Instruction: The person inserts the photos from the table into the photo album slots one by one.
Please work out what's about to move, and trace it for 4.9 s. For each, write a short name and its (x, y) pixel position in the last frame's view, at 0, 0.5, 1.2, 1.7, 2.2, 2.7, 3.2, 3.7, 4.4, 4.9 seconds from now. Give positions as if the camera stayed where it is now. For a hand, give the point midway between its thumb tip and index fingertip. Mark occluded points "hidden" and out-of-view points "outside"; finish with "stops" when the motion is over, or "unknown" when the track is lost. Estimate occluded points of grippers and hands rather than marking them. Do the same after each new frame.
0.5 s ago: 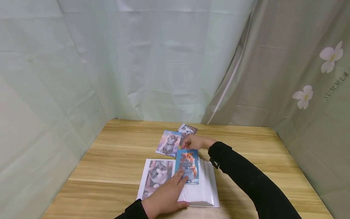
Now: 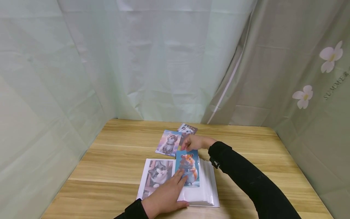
blue photo of an orange animal: (188, 168) (188, 171) (188, 176) (188, 178) (189, 180) (189, 179) (189, 179) (188, 178) (179, 167) hidden
left hand: (183, 191) (183, 191) (183, 192) (183, 191) (183, 192) (184, 192) (184, 191) (183, 188) (175, 178) (157, 176)
right hand: (179, 152) (178, 155) (178, 159) (178, 160) (178, 161) (178, 160) (179, 155) (182, 153) (187, 151) (187, 152)

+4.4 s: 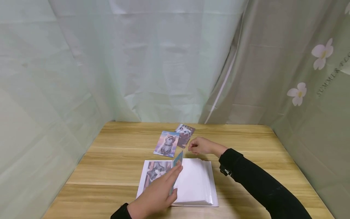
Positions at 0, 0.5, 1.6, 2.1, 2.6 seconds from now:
left hand: (173, 178) (155, 176) (146, 188) (146, 189) unknown

